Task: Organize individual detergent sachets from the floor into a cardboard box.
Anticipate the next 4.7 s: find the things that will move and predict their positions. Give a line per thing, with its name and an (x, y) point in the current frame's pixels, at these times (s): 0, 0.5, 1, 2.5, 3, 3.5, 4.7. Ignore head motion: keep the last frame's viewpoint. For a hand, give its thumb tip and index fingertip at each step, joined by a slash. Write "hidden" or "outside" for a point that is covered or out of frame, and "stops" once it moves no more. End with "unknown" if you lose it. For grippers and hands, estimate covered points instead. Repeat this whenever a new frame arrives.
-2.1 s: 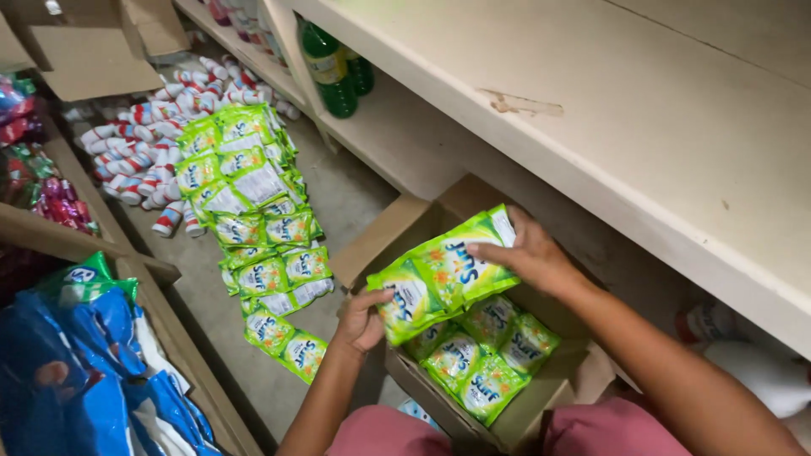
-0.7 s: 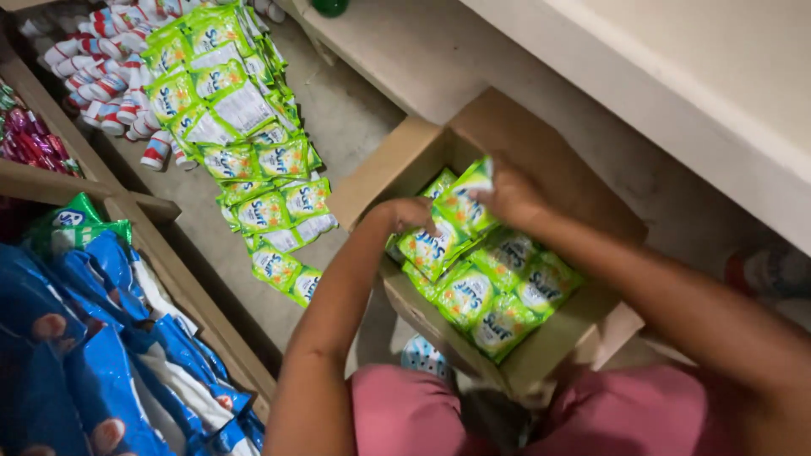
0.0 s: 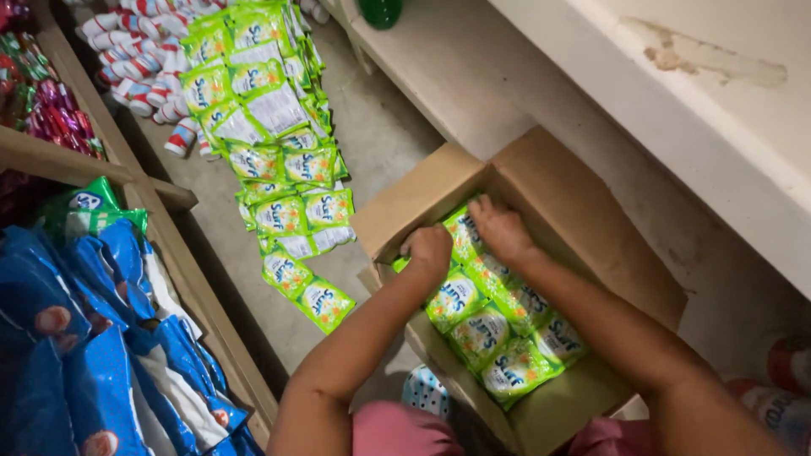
green Surf sachet bundle: (446, 243) (449, 235) (410, 256) stops
green Surf sachet bundle: (284, 165) (284, 165) (284, 165) (257, 162) (272, 174) (251, 237) (106, 362)
left hand: (436, 252)/(431, 246) (427, 284)/(417, 274) (353, 231)/(360, 234) (228, 159)/(241, 150) (274, 170)/(289, 156) (231, 202)/(245, 192) (176, 281)/(161, 283)
right hand: (485, 234)/(478, 209) (487, 229)/(479, 207) (464, 284)/(453, 263) unknown

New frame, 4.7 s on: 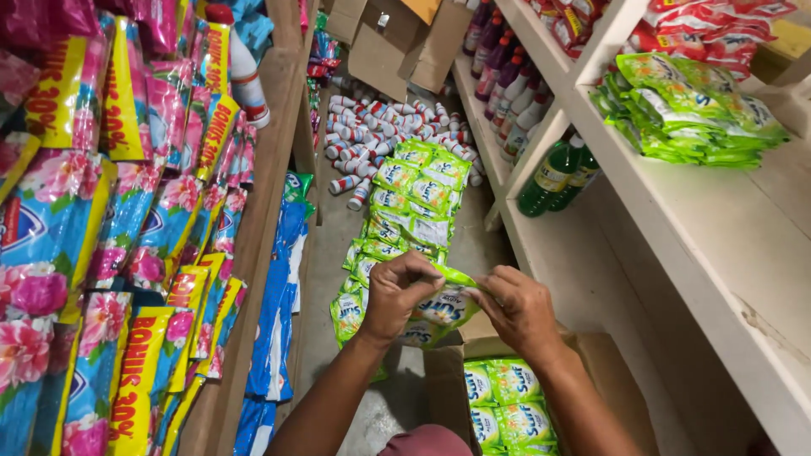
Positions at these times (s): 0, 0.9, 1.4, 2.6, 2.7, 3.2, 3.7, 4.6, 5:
green Surf sachet bundle: (437, 308) (436, 314) (457, 301) (496, 275) (494, 311) (538, 298) (546, 301) (485, 295) (512, 325)
left hand: (440, 283)/(436, 279) (439, 286)/(439, 278) (439, 308)/(428, 251) (521, 290)/(520, 237) (501, 313)/(509, 267) (520, 309)/(520, 276) (527, 308)/(511, 258) (459, 269)/(471, 268) (471, 290)/(483, 280)
right hand: (470, 293)/(478, 283) (452, 293)/(466, 297) (462, 277)/(464, 266) (533, 292)/(496, 283) (539, 286)/(514, 280) (602, 297)/(553, 272) (539, 299)/(546, 278) (501, 329)/(500, 320) (532, 348)/(520, 348)

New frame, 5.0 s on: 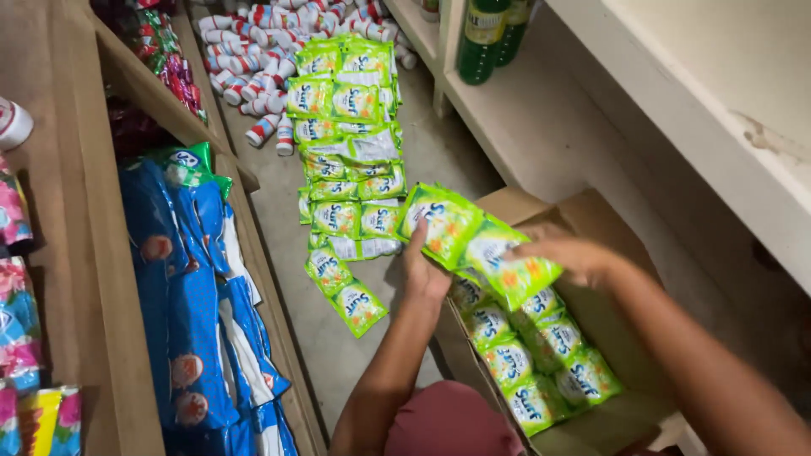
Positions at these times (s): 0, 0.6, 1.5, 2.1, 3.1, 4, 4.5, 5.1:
green Surf sachet bundle: (475, 244) (522, 248) (501, 190) (543, 234) (513, 289) (491, 279) (489, 276) (505, 277)
left hand: (421, 220)/(434, 200) (568, 227)/(556, 201) (483, 153)/(469, 144) (480, 244)/(496, 222) (480, 291)/(496, 268) (490, 300)/(490, 278) (482, 307)/(480, 290) (505, 320)/(489, 313)
right hand: (507, 255)/(498, 256) (560, 332)/(533, 299) (603, 230)/(564, 215) (656, 210)/(640, 218) (579, 302)/(585, 293) (531, 283)/(531, 255) (535, 290)/(529, 258) (550, 297)/(536, 271)

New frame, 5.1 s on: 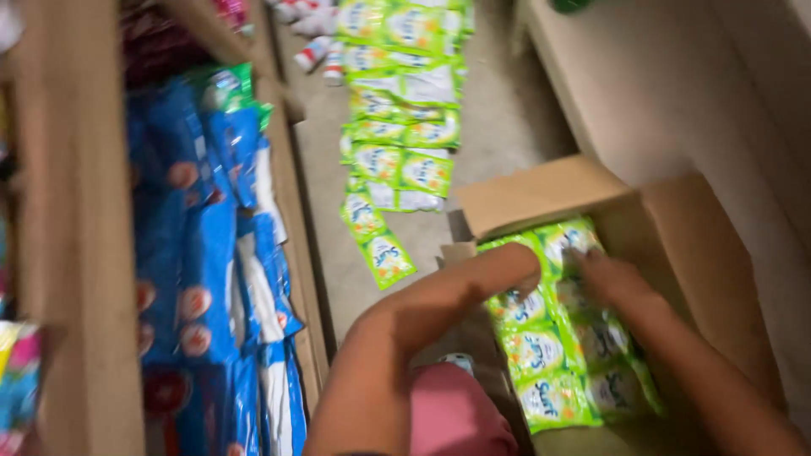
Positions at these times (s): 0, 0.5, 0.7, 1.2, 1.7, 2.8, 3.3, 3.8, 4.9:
green Surf sachet bundle: (405, 89) (405, 89) (405, 89) (373, 94) (356, 141) (432, 119) (405, 167) (410, 242) (382, 241)
left hand: (528, 303)/(512, 292) (337, 172)/(335, 182) (341, 167)/(340, 172) (378, 118)/(379, 90) (350, 185)/(351, 184) (405, 123)/(426, 133) (309, 39)/(331, 50) (339, 174)/(328, 189) (375, 281)/(361, 220)
right hand: (585, 286)/(573, 254) (579, 357)/(554, 302) (624, 347)/(584, 327) unknown

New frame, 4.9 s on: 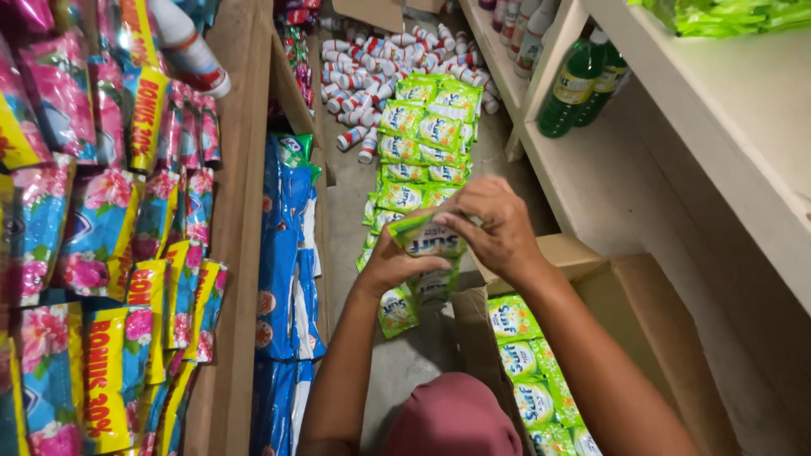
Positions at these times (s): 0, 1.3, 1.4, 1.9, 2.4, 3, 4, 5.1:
green Surf sachet bundle: (431, 251) (482, 217) (479, 225) (505, 226) (518, 235) (523, 203) (565, 237) (592, 272)
left hand: (443, 262)/(440, 217) (454, 182)/(457, 177) (462, 198)/(473, 193) (513, 241)/(508, 209) (515, 261)/(511, 204) (532, 200)/(521, 171) (511, 248)/(512, 220) (541, 264)/(582, 266)
right hand: (440, 221)/(453, 216) (571, 217)/(518, 201) (526, 212)/(493, 188) (516, 198)/(550, 180) (528, 231)/(535, 206) (600, 283)/(552, 236) (639, 245)/(632, 232) (633, 298)/(642, 271)

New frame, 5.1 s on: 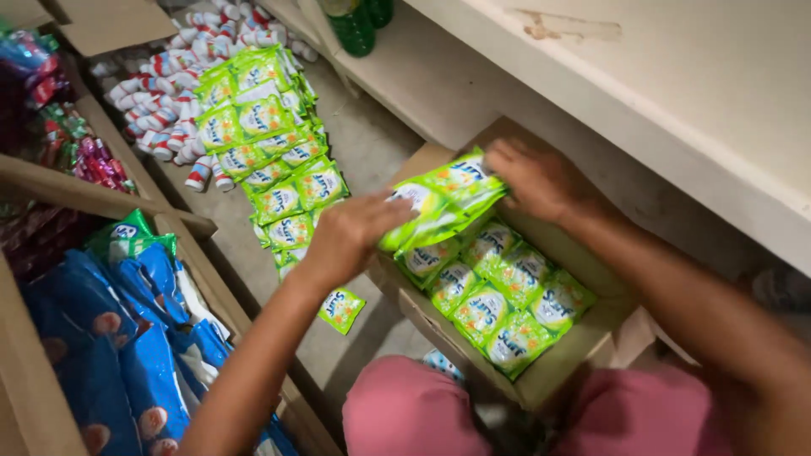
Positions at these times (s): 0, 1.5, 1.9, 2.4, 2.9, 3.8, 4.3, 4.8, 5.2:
green Surf sachet bundle: (441, 203) (491, 196) (488, 199) (491, 200) (460, 247) (442, 239) (451, 232) stops
left hand: (379, 234)/(411, 213) (431, 243)/(448, 221) (415, 220)/(424, 214) (439, 234)/(443, 210) (433, 274)/(437, 256) (442, 294)/(443, 291) (457, 284)/(457, 280) (277, 246)/(285, 246) (274, 250)/(274, 247)
right hand: (502, 195)/(492, 167) (540, 179)/(553, 150) (536, 170)/(546, 143) (532, 153)/(535, 128) (488, 210)/(498, 186) (494, 264)/(466, 236) (474, 297)/(450, 273) (472, 297)/(445, 291) (460, 299)/(443, 292)

